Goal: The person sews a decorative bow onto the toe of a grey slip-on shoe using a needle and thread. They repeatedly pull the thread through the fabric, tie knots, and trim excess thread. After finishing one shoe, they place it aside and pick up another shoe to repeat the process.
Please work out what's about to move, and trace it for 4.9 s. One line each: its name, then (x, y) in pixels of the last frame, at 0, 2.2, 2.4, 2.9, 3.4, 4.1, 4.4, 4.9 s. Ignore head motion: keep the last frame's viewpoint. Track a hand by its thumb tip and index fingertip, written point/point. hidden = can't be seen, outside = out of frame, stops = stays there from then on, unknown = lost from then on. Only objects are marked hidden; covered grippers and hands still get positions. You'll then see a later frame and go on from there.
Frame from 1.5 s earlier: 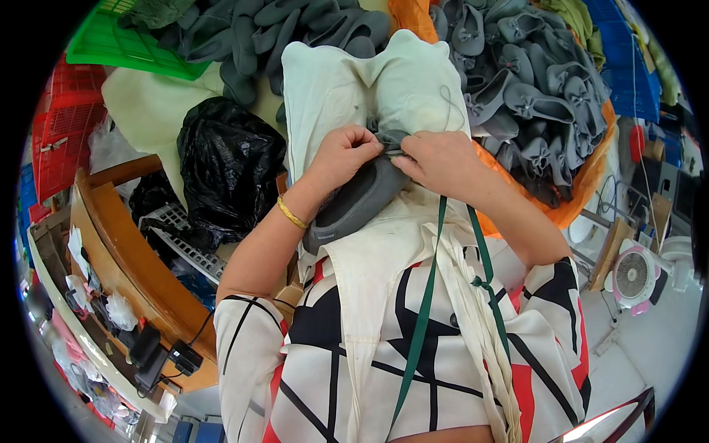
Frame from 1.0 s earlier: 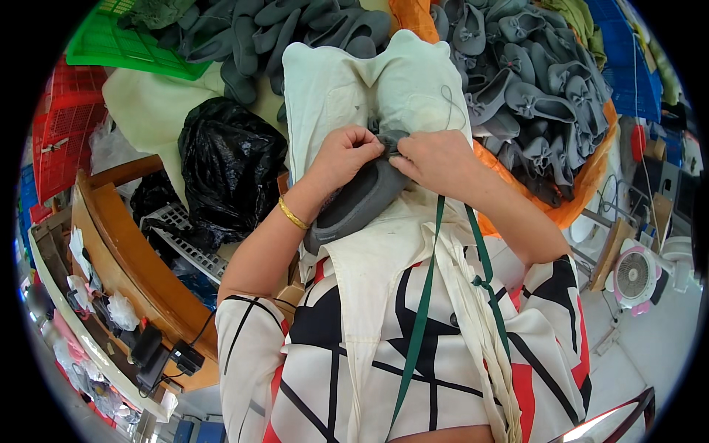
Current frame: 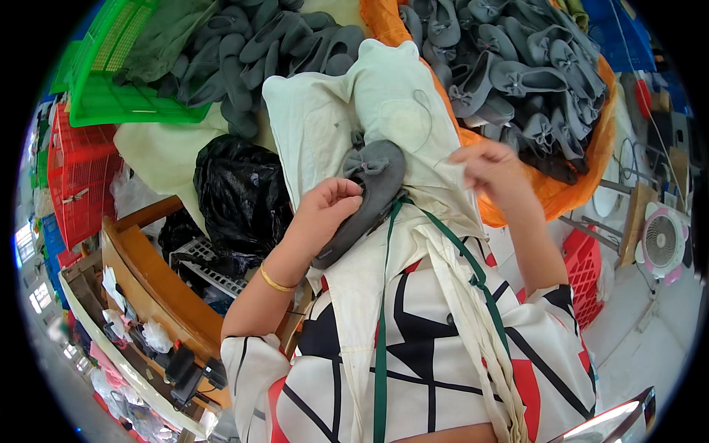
grey slip-on shoe: (363, 202) (519, 68) hidden hidden hidden hidden hidden hidden
grey fabric bow: hidden (370, 138) (370, 138) (362, 131) (396, 135) (369, 153) (363, 159) (365, 166)
left hand: (358, 201)/(362, 195) (359, 143)/(359, 136) (353, 146)/(352, 142) (345, 144)/(344, 135) (365, 146)/(364, 136) (296, 166)/(287, 145) (363, 173)/(362, 161) (362, 175)/(368, 168)
right hand: (466, 156)/(461, 159) (539, 106)/(518, 97) (498, 109)/(483, 108) (408, 143)/(402, 141) (409, 146)/(408, 141) (391, 161)/(385, 150) (386, 168)/(377, 157) (376, 170)/(375, 162)

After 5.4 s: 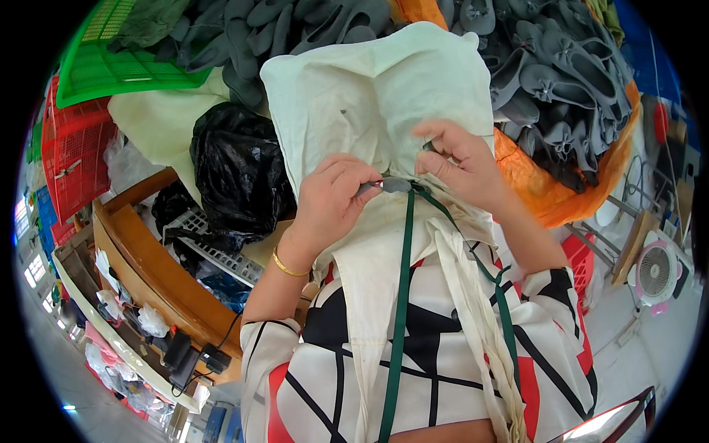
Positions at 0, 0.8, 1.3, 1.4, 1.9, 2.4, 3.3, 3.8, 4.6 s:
grey fabric bow: (382, 184) (392, 202) (390, 213) (390, 215) (382, 210) (376, 199) (360, 160) (416, 144) (459, 72)
sewing needle with thread: (434, 153) (398, 193) (395, 204) (394, 205) (392, 208) (467, 165) (565, 110) hidden hidden
left hand: (376, 191)/(374, 178) (379, 204)/(381, 197) (387, 215)/(383, 204) (388, 216)/(384, 204) (388, 214)/(387, 204) (387, 202)/(385, 188) (360, 163)/(357, 152) (396, 156)/(400, 150) (328, 50)/(328, 47)
right hand: (425, 158)/(418, 154) (418, 196)/(406, 193) (409, 206)/(401, 205) (409, 208)/(401, 207) (400, 214)/(388, 187) (396, 197)/(397, 187) (601, 117)/(601, 128) (439, 143)/(437, 136) (473, 84)/(471, 76)

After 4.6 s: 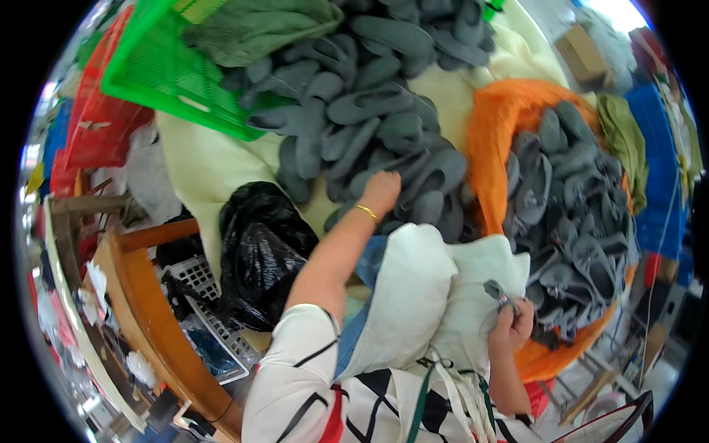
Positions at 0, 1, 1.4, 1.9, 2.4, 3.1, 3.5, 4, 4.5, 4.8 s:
grey slip-on shoe: hidden (379, 327) (389, 339) (388, 327) (389, 326) (388, 329) (384, 335) (382, 332) (375, 336) (375, 340)
grey fabric bow: (503, 298) (491, 295) (408, 332) (382, 339) (383, 339) (384, 342) (382, 347) (380, 343) (385, 339) (393, 341)
sewing needle with thread: hidden hidden hidden (411, 339) (404, 333) (404, 334) (402, 338) (403, 337) (411, 325) (489, 328)
left hand: (396, 188)/(397, 183) (452, 352)/(453, 327) (372, 334)/(391, 329) (386, 329)/(387, 319) (390, 328)/(384, 320) (392, 333)/(391, 325) (389, 337)/(392, 325) (388, 332)/(388, 320) (402, 338)/(404, 324) (411, 343)/(414, 329)
right hand: (507, 309)/(510, 303) (507, 311)/(506, 289) (422, 339)/(418, 336) (421, 347)/(417, 340) (416, 342)/(412, 334) (416, 342)/(412, 335) (413, 346)/(410, 340) (413, 346)/(411, 338) (419, 330)/(422, 324) (430, 316)/(434, 313)

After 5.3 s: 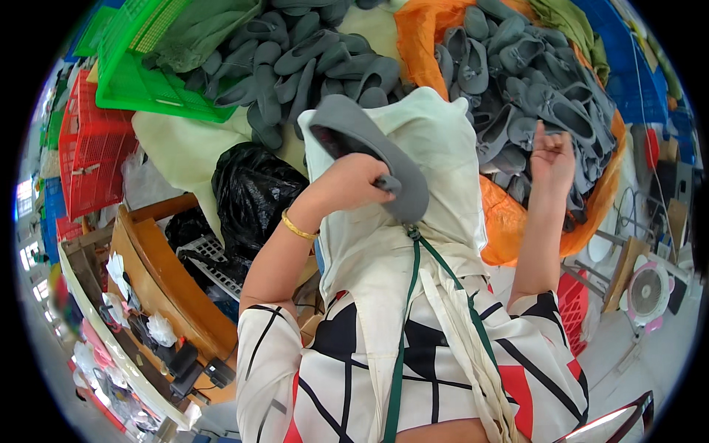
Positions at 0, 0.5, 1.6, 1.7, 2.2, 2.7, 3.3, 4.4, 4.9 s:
grey slip-on shoe: (368, 150) (393, 187) (387, 187) (387, 188) (388, 184) (385, 184) stops
grey fabric bow: (387, 183) (391, 206) (385, 210) (385, 210) (391, 214) (398, 217) (399, 215) (398, 216) (382, 212)
sewing needle with thread: (543, 133) (548, 155) (393, 214) (393, 214) (401, 215) (405, 213) hidden hidden hidden
left hand: (388, 195)/(378, 187) (399, 213)/(389, 212) (377, 209)/(389, 209) (377, 209)/(389, 209) (380, 213)/(386, 208) (393, 219)/(394, 215) (393, 218)/(393, 213) (400, 222)/(398, 214) (380, 220)/(379, 213)
right hand: (564, 129)/(561, 142) (545, 159)/(545, 160) (408, 220)/(400, 214) (407, 220)/(399, 214) (408, 221)/(401, 217) (405, 218)/(404, 220) (412, 219)/(402, 215) (405, 213)/(396, 203) (401, 215)/(389, 203)

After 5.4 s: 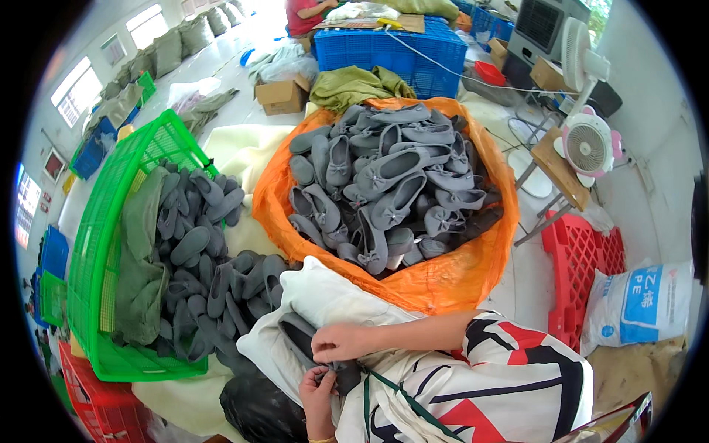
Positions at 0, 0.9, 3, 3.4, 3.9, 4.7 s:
grey fabric bow: (329, 369) (353, 370) (349, 381) stops
sewing needle with thread: hidden (343, 344) (346, 374) (342, 376) (330, 375) (340, 375)
left hand: (331, 372)/(329, 370) (353, 376)/(346, 371) (351, 389)/(344, 384) (353, 388)/(347, 383) (353, 390)/(348, 381) (350, 384)/(343, 380)
right hand: (321, 359)/(322, 355) (338, 329)/(343, 338) (354, 369)/(351, 369) (348, 371)/(345, 368) (335, 371)/(333, 369) (350, 209)/(356, 209)

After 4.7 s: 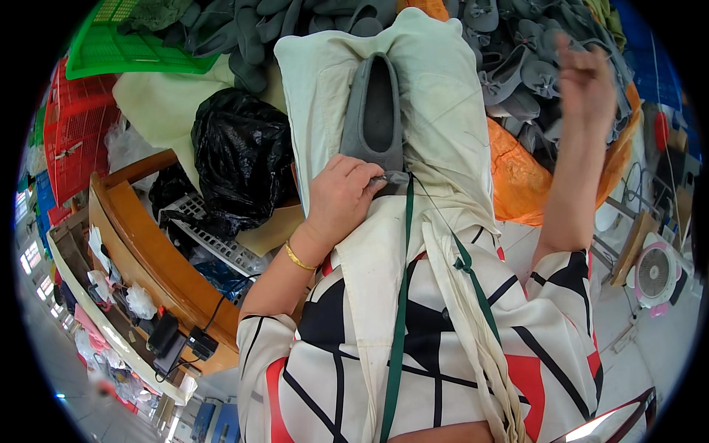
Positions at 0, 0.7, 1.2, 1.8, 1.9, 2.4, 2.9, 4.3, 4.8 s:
grey fabric bow: (387, 178) (381, 176) (379, 176) hidden hidden hidden (387, 175) (378, 170) (385, 164)
sewing needle with thread: (380, 164) (389, 173) (386, 174) hidden hidden hidden hidden (377, 105) (388, 100)
left hand: (379, 182)/(378, 172) (376, 182)/(369, 173) (374, 181)/(369, 173) (378, 183)/(378, 177) (382, 181)/(380, 174) (377, 186)/(382, 179) (375, 185)/(379, 171) (363, 180)/(366, 167) (363, 190)/(338, 191)
right hand: (577, 49)/(582, 57) (403, 177)/(400, 173) (404, 184)/(401, 178) (390, 166)/(393, 158) (389, 163)/(393, 160) (386, 161)/(388, 158) (453, 64)/(445, 79) (380, 118)/(396, 125) (390, 120)/(402, 122)

